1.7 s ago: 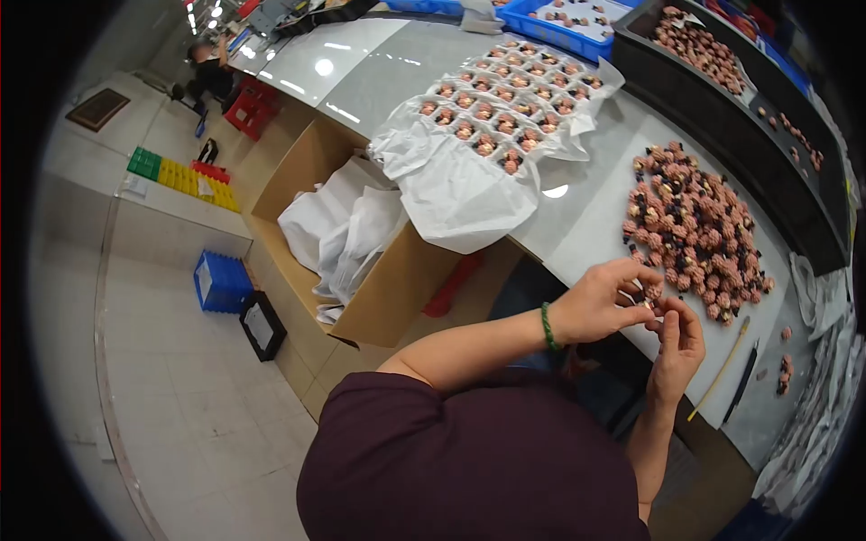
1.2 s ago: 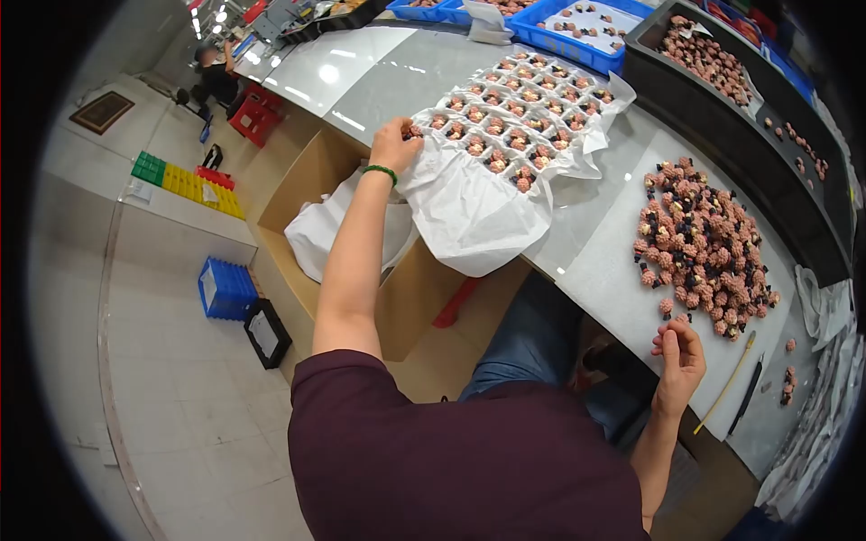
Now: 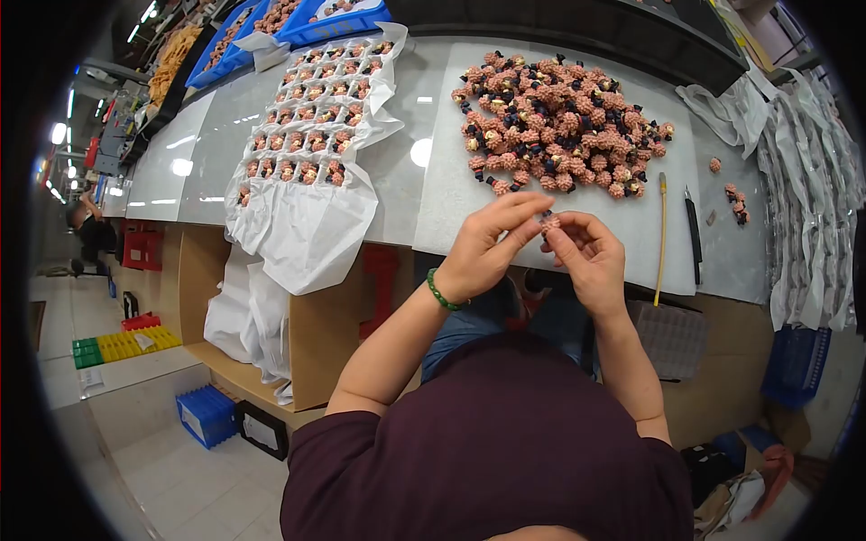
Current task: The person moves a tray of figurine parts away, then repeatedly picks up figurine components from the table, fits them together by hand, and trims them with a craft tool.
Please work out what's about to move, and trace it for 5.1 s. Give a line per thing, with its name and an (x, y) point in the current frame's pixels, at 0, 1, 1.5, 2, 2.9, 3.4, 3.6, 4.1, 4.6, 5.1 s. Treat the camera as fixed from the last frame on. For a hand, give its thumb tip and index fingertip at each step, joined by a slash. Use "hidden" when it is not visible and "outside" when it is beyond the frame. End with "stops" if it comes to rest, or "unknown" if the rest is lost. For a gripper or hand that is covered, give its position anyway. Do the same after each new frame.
pink and dark figurine: (549, 222) (530, 228) (513, 218) (513, 221) (513, 227) (519, 215) hidden hidden hidden hidden
pink and dark figurine: hidden (539, 205) (540, 205) (539, 224) (537, 230) (540, 236) (537, 246) (340, 186) (289, 191) (260, 195)
left hand: (532, 225)/(543, 202) (513, 222)/(515, 208) (504, 204)/(511, 192) (528, 214)/(541, 205) (527, 226)/(539, 202) (525, 223)/(533, 186) (530, 235)/(539, 208) (357, 193)/(344, 160) (270, 191)/(262, 185) (285, 201)/(283, 194)
right hand: (556, 232)/(553, 216) (533, 251)/(551, 226) (549, 213)/(553, 193) (565, 228)/(554, 220) (543, 254)/(563, 224) (552, 245)/(560, 220) (548, 239)/(550, 219) (537, 216)/(532, 203) (554, 221)/(549, 208) (558, 225)/(554, 211)

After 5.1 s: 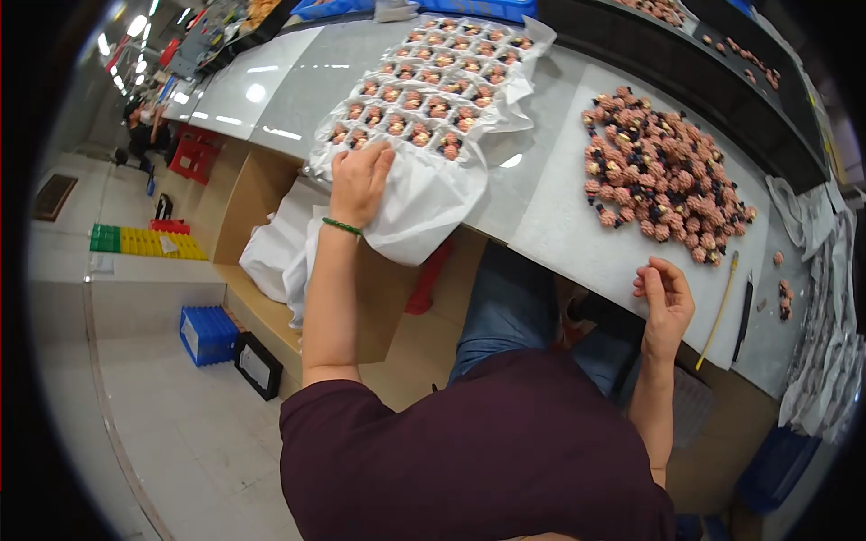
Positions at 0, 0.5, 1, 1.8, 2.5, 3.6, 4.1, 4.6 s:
pink and dark figurine: (606, 216) (607, 217) (618, 272) (620, 255) (605, 249) (629, 249) (630, 252) (630, 256)
black craft knife: (744, 318) (744, 318) (744, 318) (744, 318) (744, 318) (744, 318) (747, 307) (728, 296)
left hand: (391, 155)/(388, 148) (405, 156)/(400, 134) (616, 255)/(630, 250) (621, 248)/(630, 240) (601, 239)/(613, 232) (631, 244)/(636, 238) (633, 256)/(640, 237) (633, 264)/(640, 242)
right hand: (651, 271)/(651, 257) (616, 224)/(622, 207) (643, 261)/(633, 240) (630, 277)/(643, 259) (628, 262)/(643, 248) (675, 284)/(687, 271) (748, 316)/(758, 303) (725, 294)/(731, 275)

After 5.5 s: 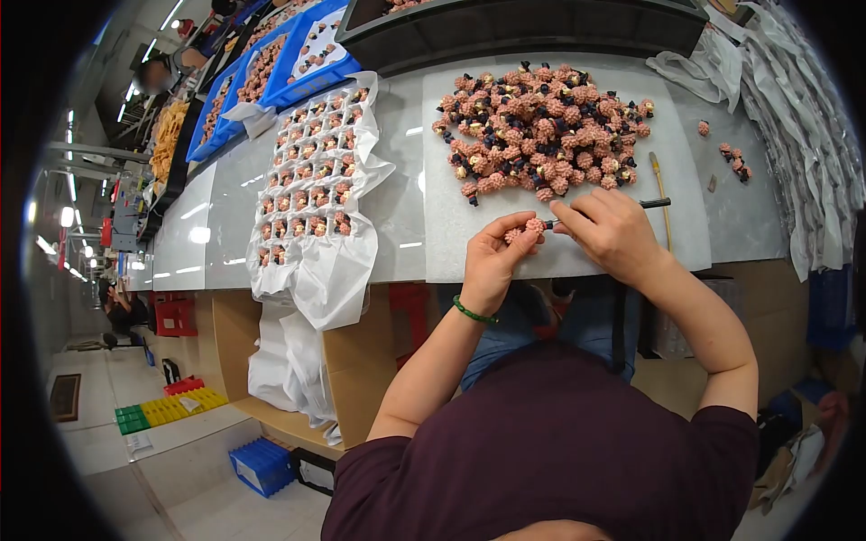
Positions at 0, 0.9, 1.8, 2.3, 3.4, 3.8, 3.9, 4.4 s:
right hand: (567, 228)/(559, 206) (566, 230)/(562, 209) (567, 230)/(568, 214) (568, 232)/(570, 218) (566, 235)/(572, 219) (565, 236)/(578, 224) stops

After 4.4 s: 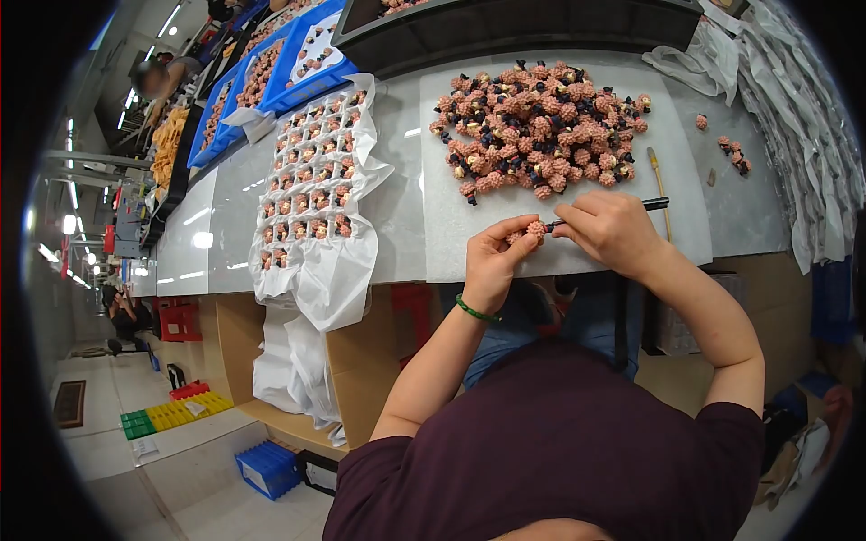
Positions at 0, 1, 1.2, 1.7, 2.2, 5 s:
right hand: (562, 234)/(578, 222) (562, 232)/(564, 214) (561, 232)/(563, 213) (561, 229)/(570, 216) stops

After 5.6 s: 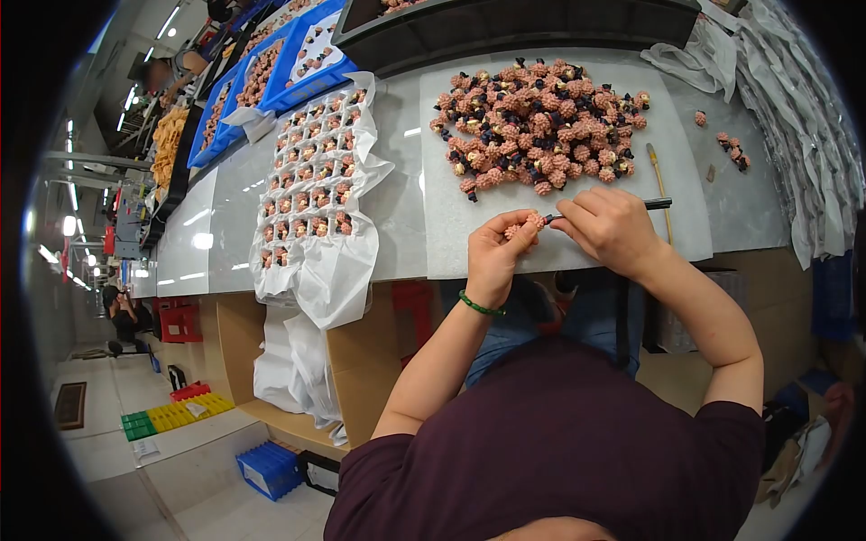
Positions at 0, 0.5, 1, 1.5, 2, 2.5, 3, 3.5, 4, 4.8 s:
black craft knife: (612, 211) (613, 208) (611, 207) (707, 159) (667, 190) (667, 190) (667, 190) (667, 190) (667, 190) (668, 180)
thin yellow brush: (664, 212) (664, 212) (664, 212) (664, 212) (665, 213) (643, 214) (584, 291) (673, 203) (659, 204) (625, 187)
right hand: (564, 224)/(566, 206) (563, 225)/(575, 214) (562, 227)/(576, 215) (676, 152)/(680, 139) (659, 184)/(654, 162) (597, 209)/(585, 193) (560, 257)/(556, 248) (677, 183)/(679, 174) (671, 162)/(668, 152) (678, 171)/(674, 142)

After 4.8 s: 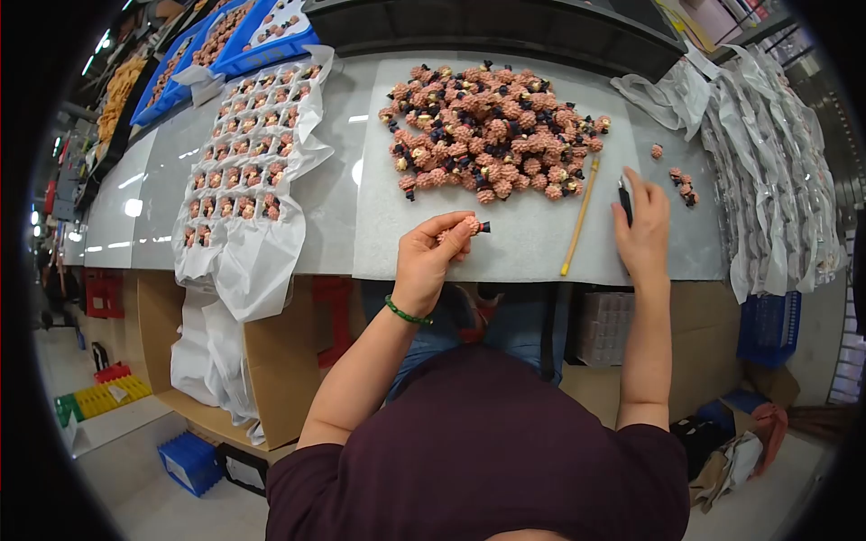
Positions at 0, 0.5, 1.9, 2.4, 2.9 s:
black craft knife: (626, 210) (611, 204) (537, 231) stops
right hand: (629, 199)/(631, 171) (588, 209)/(612, 185) (500, 238)/(506, 217) (500, 237)/(509, 222) (499, 238)/(510, 223)

